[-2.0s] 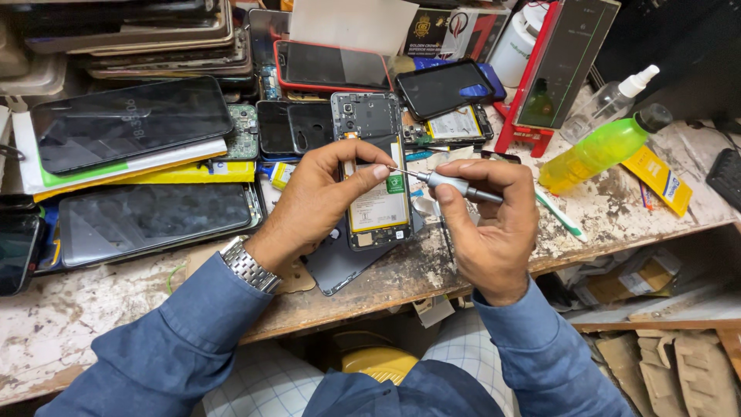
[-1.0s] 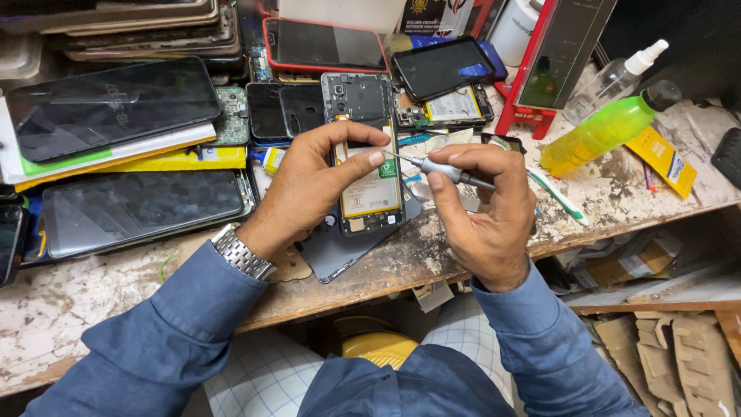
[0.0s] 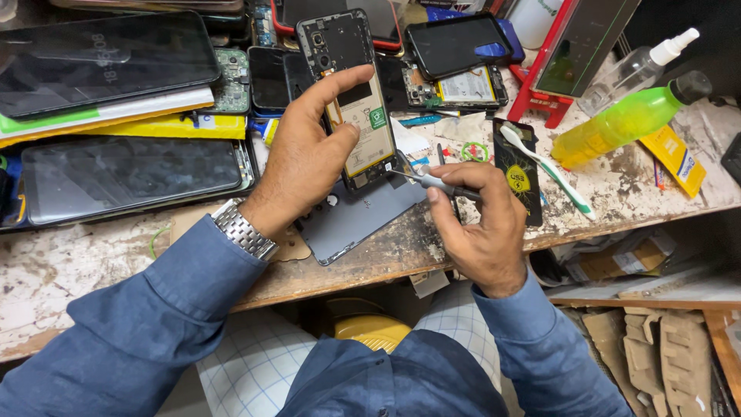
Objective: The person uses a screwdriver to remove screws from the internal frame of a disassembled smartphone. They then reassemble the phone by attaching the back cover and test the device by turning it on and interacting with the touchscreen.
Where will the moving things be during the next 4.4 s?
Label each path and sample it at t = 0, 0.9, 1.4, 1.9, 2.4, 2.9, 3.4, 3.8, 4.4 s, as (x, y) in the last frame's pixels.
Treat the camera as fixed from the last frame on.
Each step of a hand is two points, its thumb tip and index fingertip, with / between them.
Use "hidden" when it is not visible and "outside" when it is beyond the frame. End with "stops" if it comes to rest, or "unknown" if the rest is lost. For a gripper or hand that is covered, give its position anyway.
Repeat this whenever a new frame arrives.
opened smartphone with exposed battery: (350, 104) (352, 103) (345, 98) (336, 87) (330, 80) (329, 82) (321, 71) (315, 72) (372, 131)
silver precision screwdriver: (435, 183) (421, 183) (420, 178) (420, 161) (421, 158) (417, 160) (422, 171) (400, 209) (458, 150)
left hand: (351, 130)/(371, 73) (350, 131)/(372, 73) (348, 126)/(364, 65) (340, 110)/(349, 44) (334, 105)/(341, 32) (333, 107)/(340, 34) (327, 97)/(327, 23) (324, 88)/(328, 21) (384, 131)/(397, 120)
right hand: (434, 189)/(452, 176) (422, 197)/(427, 176) (423, 177)/(431, 161) (424, 167)/(433, 146) (417, 162)/(431, 138) (412, 161)/(427, 143) (410, 180)/(428, 159) (391, 213)/(408, 194) (448, 156)/(490, 140)

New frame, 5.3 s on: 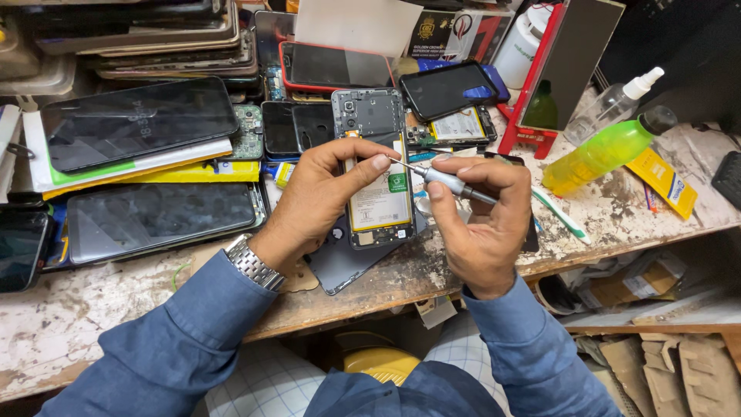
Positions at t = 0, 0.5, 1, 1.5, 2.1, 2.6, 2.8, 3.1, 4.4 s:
opened smartphone with exposed battery: (374, 168) (374, 169) (374, 169) (371, 170) (373, 178) (375, 183) (375, 184) (375, 184) (364, 177)
silver precision screwdriver: (446, 180) (446, 181) (445, 183) (462, 174) (466, 169) (416, 161) (412, 161) (400, 158) (394, 122)
left hand: (384, 164)/(394, 160) (385, 163)/(394, 155) (384, 163)/(392, 159) (378, 162)/(335, 60) (382, 173)/(355, 95) (385, 177)/(366, 118) (383, 180)/(362, 119) (383, 181)/(359, 119) (374, 169)/(350, 109)
right hand: (434, 186)/(468, 172) (436, 187)/(472, 175) (432, 190)/(468, 178) (451, 185)/(484, 166) (456, 174)/(481, 156) (414, 173)/(435, 152) (409, 173)/(428, 150) (398, 172)/(410, 150) (383, 148)/(389, 120)

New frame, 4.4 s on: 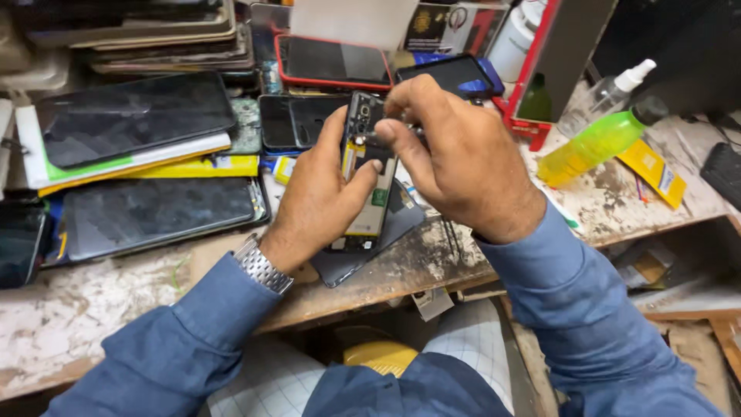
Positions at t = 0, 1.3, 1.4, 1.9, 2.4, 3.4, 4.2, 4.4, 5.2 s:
opened smartphone with exposed battery: (365, 174) (330, 141) (325, 138) (326, 131) (327, 135) (369, 187) stops
silver precision screwdriver: (396, 118) (421, 144) (443, 189) (428, 234) (427, 232) (456, 182) stops
left hand: (375, 166)/(350, 107) (335, 131)/(288, 70) (332, 122)/(288, 64) (324, 122)/(321, 94) (336, 123)/(344, 113) (392, 182)/(401, 173) (390, 178)/(393, 178) stops
right hand: (386, 144)/(391, 116) (408, 152)/(430, 137) (431, 188)/(455, 172) (422, 238)/(441, 220) (420, 237)/(441, 216) (447, 186)/(482, 163) (444, 191)/(477, 169) stops

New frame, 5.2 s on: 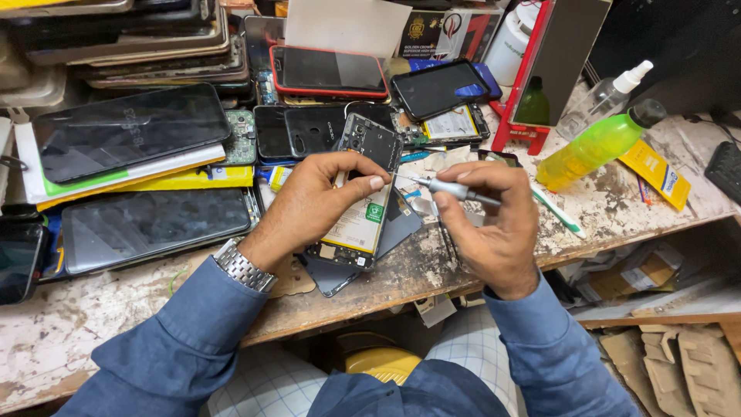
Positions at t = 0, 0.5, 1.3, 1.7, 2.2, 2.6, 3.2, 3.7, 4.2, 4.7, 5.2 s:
opened smartphone with exposed battery: (359, 191) (368, 202) (369, 195) (370, 198) (367, 194) (367, 194) (362, 185) (362, 181) (362, 177) (367, 177) (368, 177)
silver precision screwdriver: (450, 189) (440, 137) (463, 147) (453, 144) (451, 130) (449, 135) (444, 120) (443, 118) (461, 111) (438, 174) (435, 176)
left hand: (380, 182)/(386, 182) (384, 196)/(384, 194) (386, 191)/(387, 188) (385, 193)/(386, 190) (381, 191)/(381, 188) (378, 191)/(380, 188) (377, 179)/(380, 177) (373, 173)/(378, 172) (372, 171)/(380, 169) stops
right hand: (440, 195)/(468, 175) (430, 147)/(451, 119) (462, 157)/(479, 143) (446, 151)/(458, 127) (452, 130)/(457, 104) (452, 131)/(455, 107) (444, 128)/(449, 101) (430, 121)/(445, 93) (448, 123)/(467, 100) (430, 184)/(455, 164) (427, 189)/(446, 168)

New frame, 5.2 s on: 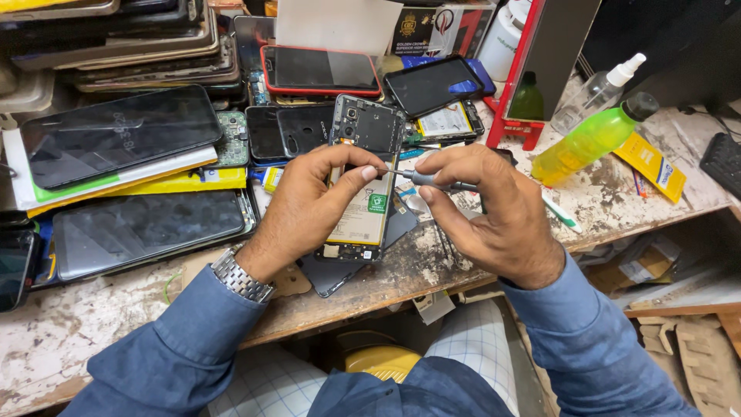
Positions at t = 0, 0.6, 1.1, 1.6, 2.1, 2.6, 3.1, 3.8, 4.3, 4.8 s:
opened smartphone with exposed battery: (364, 181) (360, 183) (361, 187) (364, 183) (359, 181) (355, 179) (353, 174) (355, 178) (353, 176) (331, 152)
silver precision screwdriver: (431, 180) (442, 166) (438, 162) (435, 152) (432, 148) (424, 144) (427, 147) (440, 142) (446, 194) (435, 228)
left hand: (370, 172)/(379, 169) (371, 174)/(381, 173) (372, 181)/(380, 178) (371, 178)/(380, 172) (370, 174)/(376, 171) (367, 171)/(375, 166) (362, 166)/(370, 162) (363, 166)/(374, 163) (353, 149)/(369, 154) (327, 126)/(343, 131)
right hand: (423, 192)/(441, 171) (438, 177)/(456, 159) (438, 171)/(446, 146) (432, 151)/(442, 125) (429, 148)/(439, 122) (418, 160)/(422, 136) (416, 155)/(419, 130) (427, 150)/(438, 115) (438, 198)/(465, 186) (432, 235)/(460, 217)

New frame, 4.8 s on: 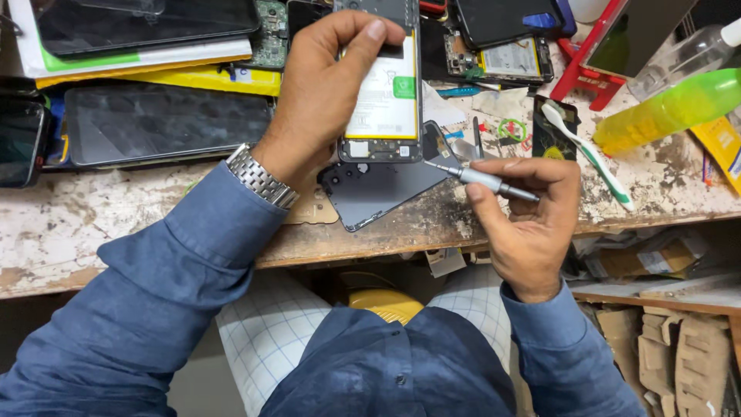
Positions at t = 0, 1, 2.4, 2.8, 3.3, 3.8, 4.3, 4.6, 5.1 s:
opened smartphone with exposed battery: (379, 67) (367, 50) (395, 108) (395, 108) (397, 111) (404, 118) (412, 132) stops
silver precision screwdriver: (482, 180) (463, 177) (494, 119) (491, 120) (490, 119) (522, 110) (492, 111) stops
left hand: (382, 31)/(398, 43) (379, 24)/(388, 23) (420, 93)/(425, 95) (418, 91)/(424, 94) (419, 92)/(419, 100) (420, 110)/(416, 117) (429, 129)/(425, 135) stops
right hand: (476, 187)/(516, 172) (456, 181)/(483, 167) (483, 124)/(523, 110) (483, 125)/(519, 111) (480, 126)/(518, 111) (505, 118)/(542, 106) (485, 120)/(510, 109) (483, 121)/(504, 111) (483, 119)/(503, 104)

